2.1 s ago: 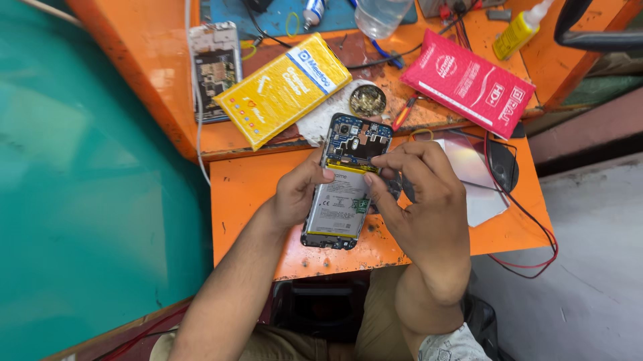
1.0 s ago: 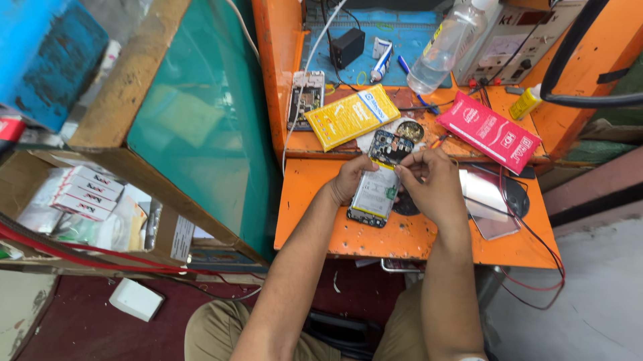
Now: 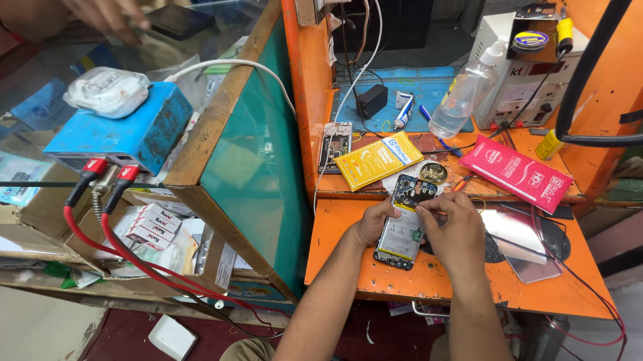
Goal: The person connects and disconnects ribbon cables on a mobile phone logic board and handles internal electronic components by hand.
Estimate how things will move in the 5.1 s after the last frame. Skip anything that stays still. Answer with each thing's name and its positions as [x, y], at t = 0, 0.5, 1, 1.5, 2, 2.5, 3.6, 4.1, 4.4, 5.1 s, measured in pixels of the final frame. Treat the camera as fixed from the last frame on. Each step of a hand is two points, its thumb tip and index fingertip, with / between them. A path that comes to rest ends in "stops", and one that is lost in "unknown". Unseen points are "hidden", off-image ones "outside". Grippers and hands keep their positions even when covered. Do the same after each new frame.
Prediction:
left hand: [394, 211]/[419, 202] [397, 216]/[420, 204] [399, 214]/[419, 201] [398, 212]/[420, 200] [388, 215]/[417, 202] [388, 218]/[412, 206] [392, 220]/[417, 209] [393, 223]/[419, 210] [392, 223]/[420, 212] [393, 225]/[416, 217]
right hand: [419, 208]/[422, 203] [418, 212]/[425, 209] [419, 211]/[422, 205] [416, 210]/[422, 206] [512, 264]/[479, 221] [417, 218]/[421, 211] [418, 220]/[422, 213] [430, 212]/[426, 213] [427, 210]/[424, 212] [415, 220]/[421, 217]

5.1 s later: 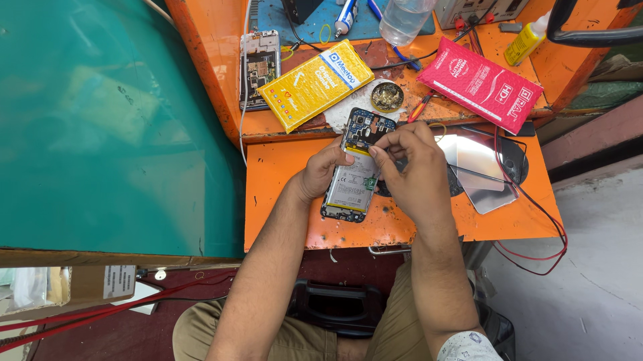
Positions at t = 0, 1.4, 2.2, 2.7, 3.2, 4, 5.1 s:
opened smartphone with exposed battery and logic board: [359, 164] [359, 165] [359, 166] [358, 169] [357, 171] [358, 171] [360, 183]
left hand: [347, 156]/[374, 142] [347, 158]/[374, 138] [346, 158]/[372, 142] [348, 164]/[374, 142] [346, 167]/[374, 145] [349, 155]/[376, 148] [356, 172]/[381, 162]
right hand: [372, 151]/[379, 146] [369, 152]/[376, 145] [361, 154]/[367, 143] [363, 155]/[370, 147] [364, 160]/[373, 150] [375, 157]/[385, 118] [374, 167]/[383, 134]

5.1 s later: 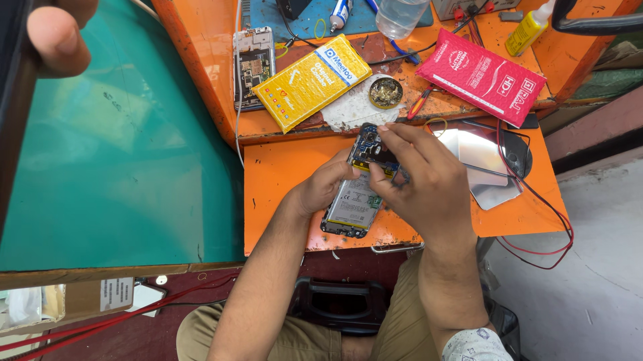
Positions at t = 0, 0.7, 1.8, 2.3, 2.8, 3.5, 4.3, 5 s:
left hand: [355, 168]/[381, 156] [352, 178]/[380, 159] [353, 189]/[381, 165] [360, 194]/[382, 179] [349, 191]/[378, 163] [348, 195]/[382, 142] [351, 185]/[381, 125] [347, 149]/[365, 114]
right hand: [373, 165]/[382, 130] [371, 166]/[375, 141] [363, 167]/[373, 139] [363, 167]/[370, 146] [361, 168]/[365, 148] [360, 161]/[368, 136] [375, 155]/[382, 131] [372, 171]/[374, 151]

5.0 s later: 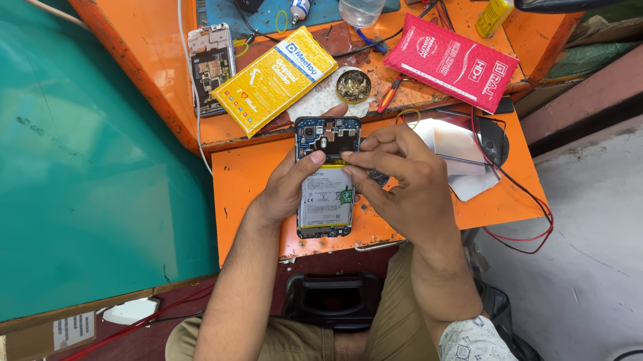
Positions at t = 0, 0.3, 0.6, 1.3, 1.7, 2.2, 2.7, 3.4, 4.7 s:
opened smartphone with exposed battery and logic board: [327, 175] [324, 178] [323, 177] [320, 176] [322, 179] [323, 182] [337, 187] [315, 166] [317, 189]
left hand: [319, 154]/[338, 112] [319, 169]/[338, 113] [317, 170]/[337, 120] [314, 174]/[335, 116] [317, 174]/[338, 124] [321, 181]/[346, 118] [335, 172]/[355, 141] [311, 155]/[334, 104] [307, 189]/[335, 135]
right hand: [348, 174]/[347, 153] [346, 180]/[347, 161] [338, 176]/[339, 156] [337, 179]/[347, 155] [342, 181]/[349, 169] [369, 154]/[369, 132] [357, 177]/[354, 135] [513, 218]/[398, 116] [314, 174]/[317, 136]

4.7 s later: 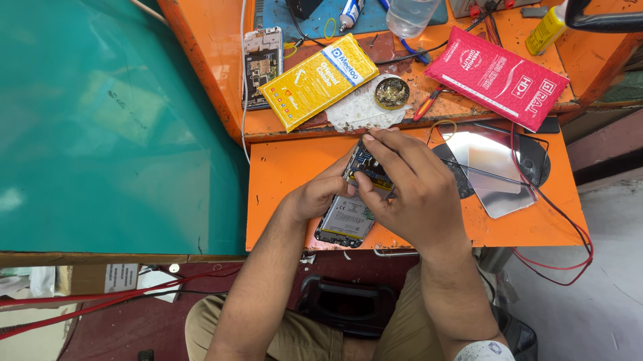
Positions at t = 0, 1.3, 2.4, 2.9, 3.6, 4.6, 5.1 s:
opened smartphone with exposed battery and logic board: [358, 191] [365, 190] [371, 189] [372, 192] [366, 185] [326, 152] [324, 153]
left hand: [347, 190]/[380, 140] [354, 169]/[388, 161] [358, 166]/[394, 161] [362, 170]/[397, 170] [350, 164]/[393, 149] [274, 124]/[340, 109] [261, 131]/[324, 106]
right hand: [358, 175]/[367, 139] [384, 167]/[389, 132] [375, 156]/[377, 135] [384, 152]/[380, 141] [397, 149]/[400, 124] [323, 207]/[349, 137] [324, 204]/[354, 130]

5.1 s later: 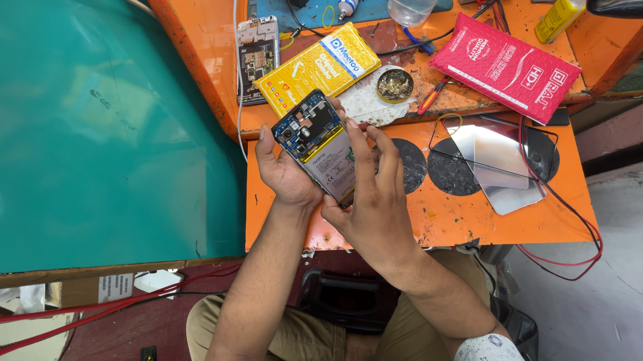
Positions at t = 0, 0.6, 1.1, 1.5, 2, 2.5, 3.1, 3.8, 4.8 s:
opened smartphone with exposed battery and logic board: [325, 149] [320, 151] [334, 166] [340, 175] [345, 177] [349, 175] [350, 173] [351, 172] [343, 171]
left hand: [258, 128]/[324, 100] [243, 132]/[322, 109] [267, 128]/[330, 117] [281, 132]/[362, 132] [292, 136]/[368, 135] [298, 131]/[368, 126] [293, 135]/[358, 136] [303, 140]/[352, 142] [296, 126]/[367, 132]
right hand: [326, 202]/[356, 126] [325, 203]/[356, 125] [359, 157]/[367, 129] [360, 158]/[369, 136] [364, 161]/[376, 143] [350, 164]/[383, 125] [329, 170]/[367, 109] [325, 171]/[360, 107] [355, 157]/[381, 103]

